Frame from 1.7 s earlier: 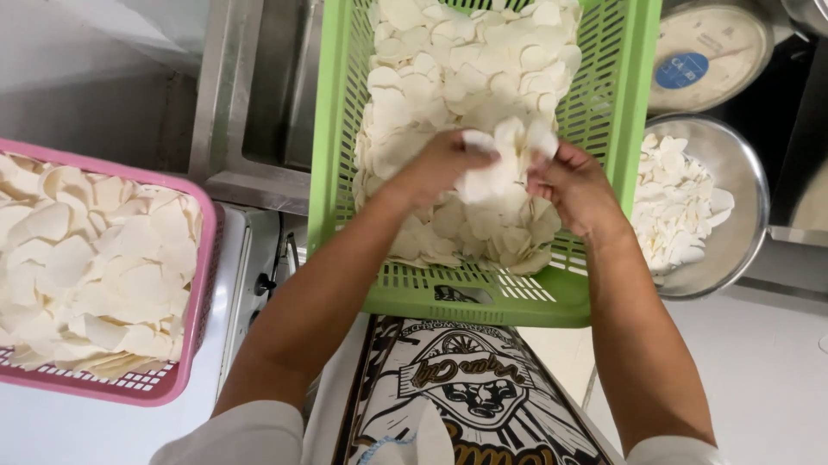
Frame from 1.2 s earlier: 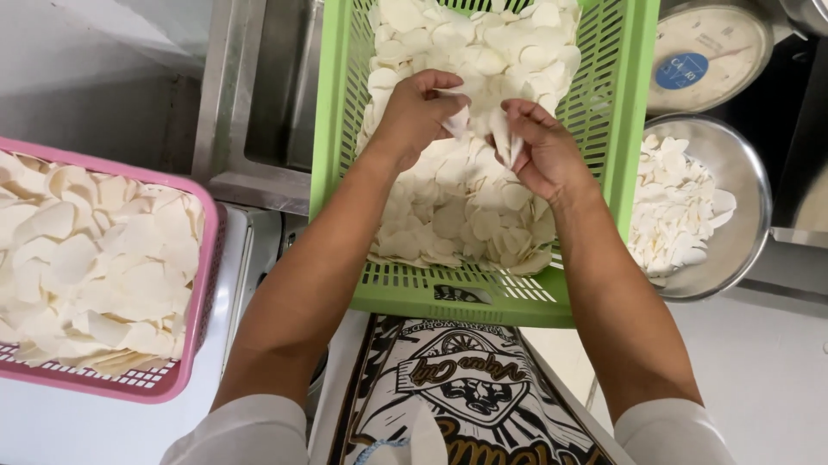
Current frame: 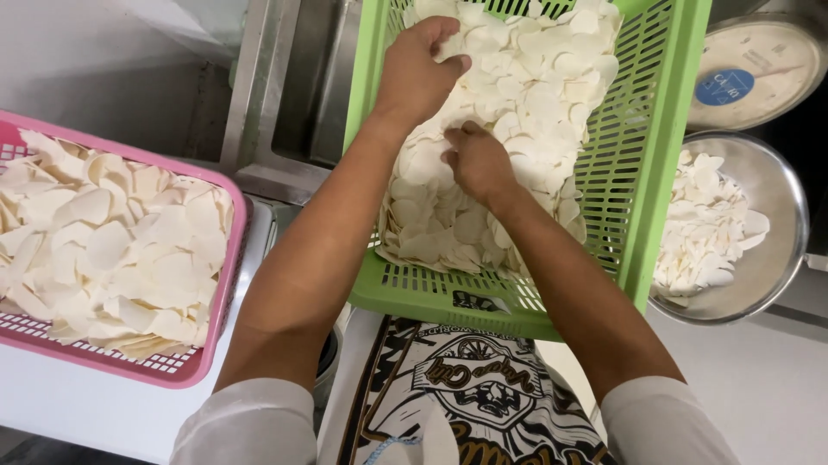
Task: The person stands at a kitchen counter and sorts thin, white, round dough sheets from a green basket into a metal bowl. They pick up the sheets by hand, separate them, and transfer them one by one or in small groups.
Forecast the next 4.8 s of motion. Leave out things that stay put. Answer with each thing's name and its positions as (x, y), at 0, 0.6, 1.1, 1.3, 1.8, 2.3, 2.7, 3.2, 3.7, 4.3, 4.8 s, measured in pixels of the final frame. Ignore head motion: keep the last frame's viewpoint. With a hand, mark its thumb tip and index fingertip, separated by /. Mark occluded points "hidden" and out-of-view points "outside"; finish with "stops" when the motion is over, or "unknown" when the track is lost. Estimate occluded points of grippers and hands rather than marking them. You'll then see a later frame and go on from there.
round white dough sheet: hidden hidden hidden hidden (552, 117) (525, 107) (531, 93) (506, 100) (527, 81) hidden hidden
left hand: (466, 60)/(457, 27) (477, 130)/(475, 124) (515, 150)/(499, 119) (514, 150)/(501, 121) (495, 105)/(495, 91) (517, 124)/(505, 105) (512, 85)/(513, 103) (521, 111)/(490, 122) (520, 81)/(502, 96) (481, 101)/(467, 50) (490, 224)/(485, 227)
right hand: (447, 153)/(447, 135) (725, 171)/(737, 167) (612, 165)/(617, 153) (540, 171)/(554, 134) (541, 127)/(549, 112) (531, 104)/(537, 107) (540, 89)/(545, 121) (524, 98)/(515, 111) (531, 79)/(531, 68) (511, 225)/(496, 195) (513, 266)/(503, 238)

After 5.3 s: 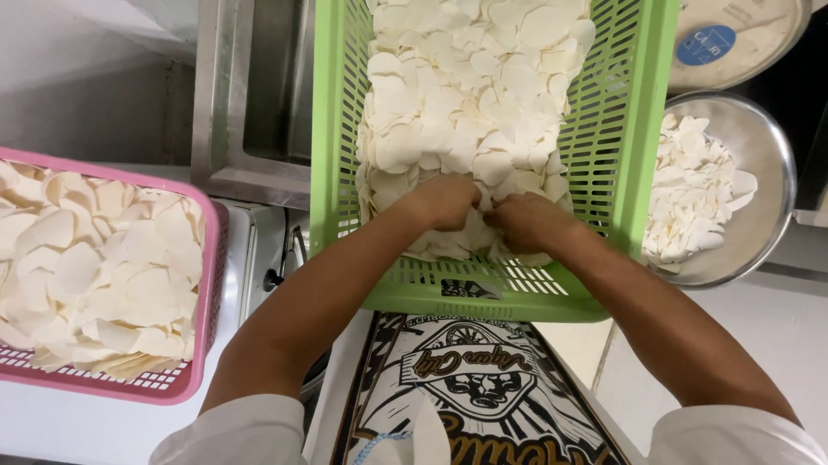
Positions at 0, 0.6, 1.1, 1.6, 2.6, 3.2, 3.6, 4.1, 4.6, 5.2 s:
few white dough sheets: hidden (428, 77) (424, 55) (414, 29) hidden hidden hidden hidden hidden hidden
few white dough sheets: hidden (512, 87) (513, 43) (536, 5) hidden hidden hidden hidden hidden hidden
small stack of white dough sheets: hidden hidden hidden hidden hidden hidden hidden hidden (477, 79) (450, 55)
left hand: (465, 217)/(470, 212) (452, 81)/(431, 54) (451, 46)/(415, 29) (418, 41)/(417, 32) (460, 123)/(472, 113) (493, 127)/(492, 121) (461, 102)/(459, 90) (489, 178)/(486, 183) (489, 101)/(479, 75) (480, 91)/(467, 48)
right hand: (509, 240)/(499, 234) (510, 85)/(519, 76) (506, 13)/(516, 15) (520, 23)/outside (518, 95)/(531, 93) (532, 116)/(535, 109) (528, 132)/(528, 130) (528, 198)/(535, 190) (527, 99)/(533, 74) (489, 77)/(492, 50)

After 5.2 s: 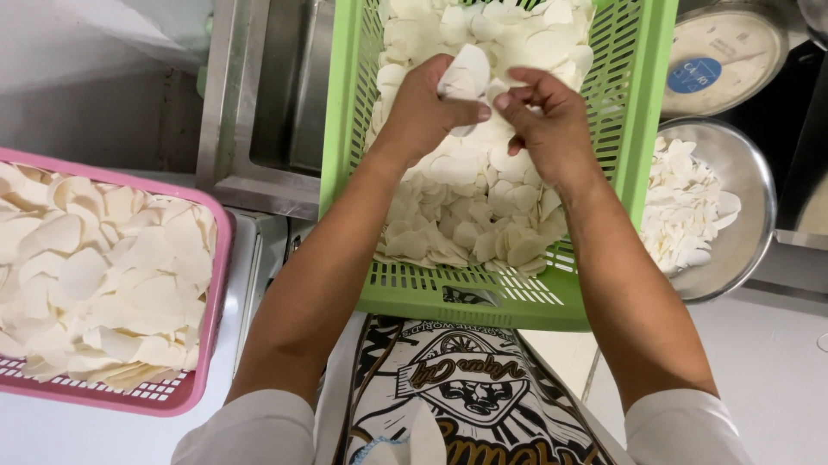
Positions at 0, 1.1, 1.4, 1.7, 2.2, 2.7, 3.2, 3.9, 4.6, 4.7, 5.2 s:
small stack of white dough sheets: (464, 80) (489, 110) (507, 108) (519, 118) (519, 118) (526, 118) (478, 107) (461, 78) hidden hidden hidden
small white dough scrap: hidden hidden hidden (539, 144) (609, 171) hidden hidden hidden hidden hidden hidden
small white dough piece: hidden hidden hidden hidden hidden hidden hidden (523, 76) (569, 102) (659, 115) hidden
left hand: (492, 115)/(480, 75) (487, 121)/(492, 88) (512, 136)/(516, 114) (536, 149)/(531, 115) (545, 126)/(527, 110) (553, 134)/(536, 114) (505, 118)/(489, 109) (489, 94)/(472, 73) (434, 85)/(412, 44) (419, 82)/(410, 61) (480, 182)/(485, 173)
right hand: (500, 102)/(503, 77) (687, 150)/(698, 146) (538, 144)/(541, 140) (535, 149)/(545, 137) (631, 149)/(630, 145) (601, 155)/(620, 134) (500, 136)/(523, 96) (514, 84)/(524, 69) (580, 105)/(580, 73) (673, 117)/(683, 99) (578, 180)/(570, 165)

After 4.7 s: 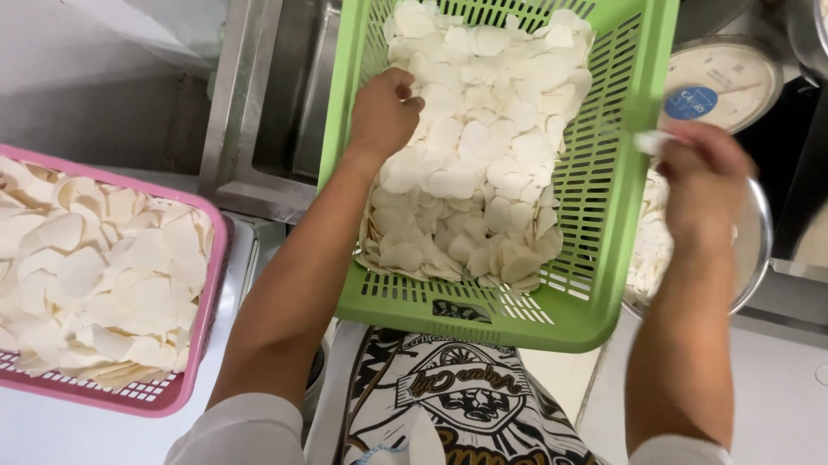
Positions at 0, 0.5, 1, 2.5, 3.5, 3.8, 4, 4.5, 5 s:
bunch of white dough sheets: hidden hidden hidden (534, 209) (465, 131) (459, 127) (454, 124) (455, 131) (434, 115)
round white dough sheet: hidden hidden hidden hidden (533, 150) (528, 146) (543, 113) hidden hidden
left hand: (418, 100)/(411, 79) (475, 198)/(481, 189) (460, 197)/(455, 207) (540, 208)/(520, 173) (482, 170)/(474, 134) (475, 164)/(464, 131) (467, 157)/(428, 114) (464, 142)/(460, 122) (447, 118)/(441, 104)
right hand: (664, 143)/(673, 127) (570, 201)/(562, 185) (479, 199)/(476, 190) (605, 215)/(605, 210) (554, 143)/(547, 149) (537, 134)/(548, 118) (552, 117)/(577, 87) (505, 144)/(507, 130) (514, 107)/(529, 109)

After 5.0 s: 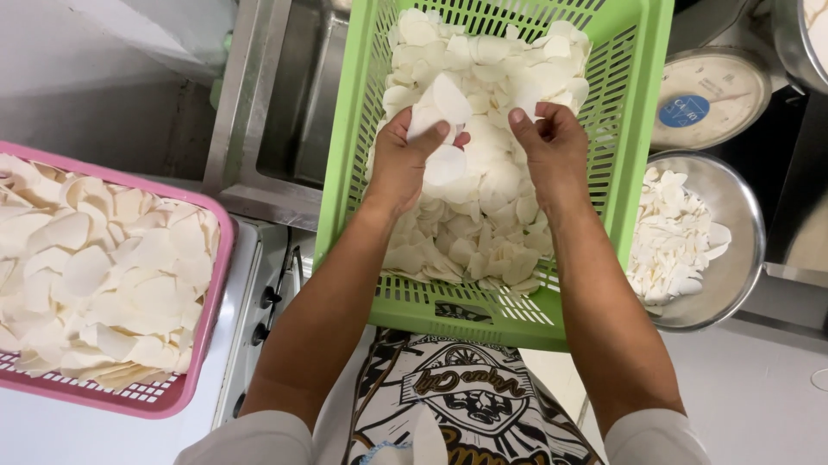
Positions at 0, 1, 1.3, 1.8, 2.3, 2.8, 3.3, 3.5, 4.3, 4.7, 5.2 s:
bunch of white dough sheets: (440, 119) (434, 121) (450, 130) (464, 131) (456, 131) (480, 96) hidden hidden hidden hidden hidden
thin white dough sheet: hidden hidden hidden hidden hidden hidden hidden hidden (478, 132) (504, 136) hidden
left hand: (452, 121)/(447, 109) (440, 118)/(442, 116) (460, 130)/(450, 124) (461, 135)/(460, 124) (459, 133)/(451, 120) (484, 83)/(470, 67) (453, 137)/(469, 112) (449, 136)/(467, 124) (482, 142)/(489, 133) (506, 125)/(503, 130) (500, 122)/(487, 97)
right hand: (517, 112)/(531, 115) (509, 100)/(522, 94) (464, 134)/(467, 130) (473, 125)/(477, 128) (491, 112)/(494, 115) (541, 100)/(559, 94) (739, 193)/(742, 193) (707, 202)/(716, 193) (488, 148)/(495, 139) (594, 135)/(591, 131) (570, 195)/(564, 185)

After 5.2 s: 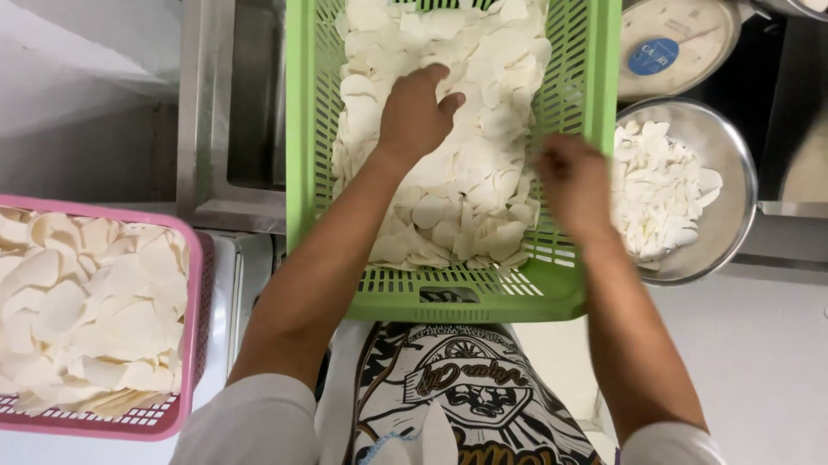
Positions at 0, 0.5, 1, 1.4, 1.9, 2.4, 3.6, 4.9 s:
small white dough piece: hidden hidden hidden (491, 200) (514, 166) hidden hidden hidden
handful of white dough sheets: hidden hidden hidden hidden hidden hidden (460, 129) (388, 85)
few white dough sheets: hidden hidden hidden hidden hidden hidden (486, 139) (483, 98)
left hand: (460, 95)/(444, 71) (432, 140)/(429, 123) (463, 216)/(473, 211) (491, 209)/(496, 201) (489, 165)/(493, 154) (454, 98)/(446, 70) (457, 115)/(455, 112) (388, 79)/(386, 67)
right hand: (540, 160)/(534, 150) (501, 151)/(505, 139) (672, 215)/(691, 204) (582, 203)/(593, 189) (516, 175)/(517, 170) (482, 172)/(482, 141) (498, 124)/(488, 104) (485, 90)/(461, 88)

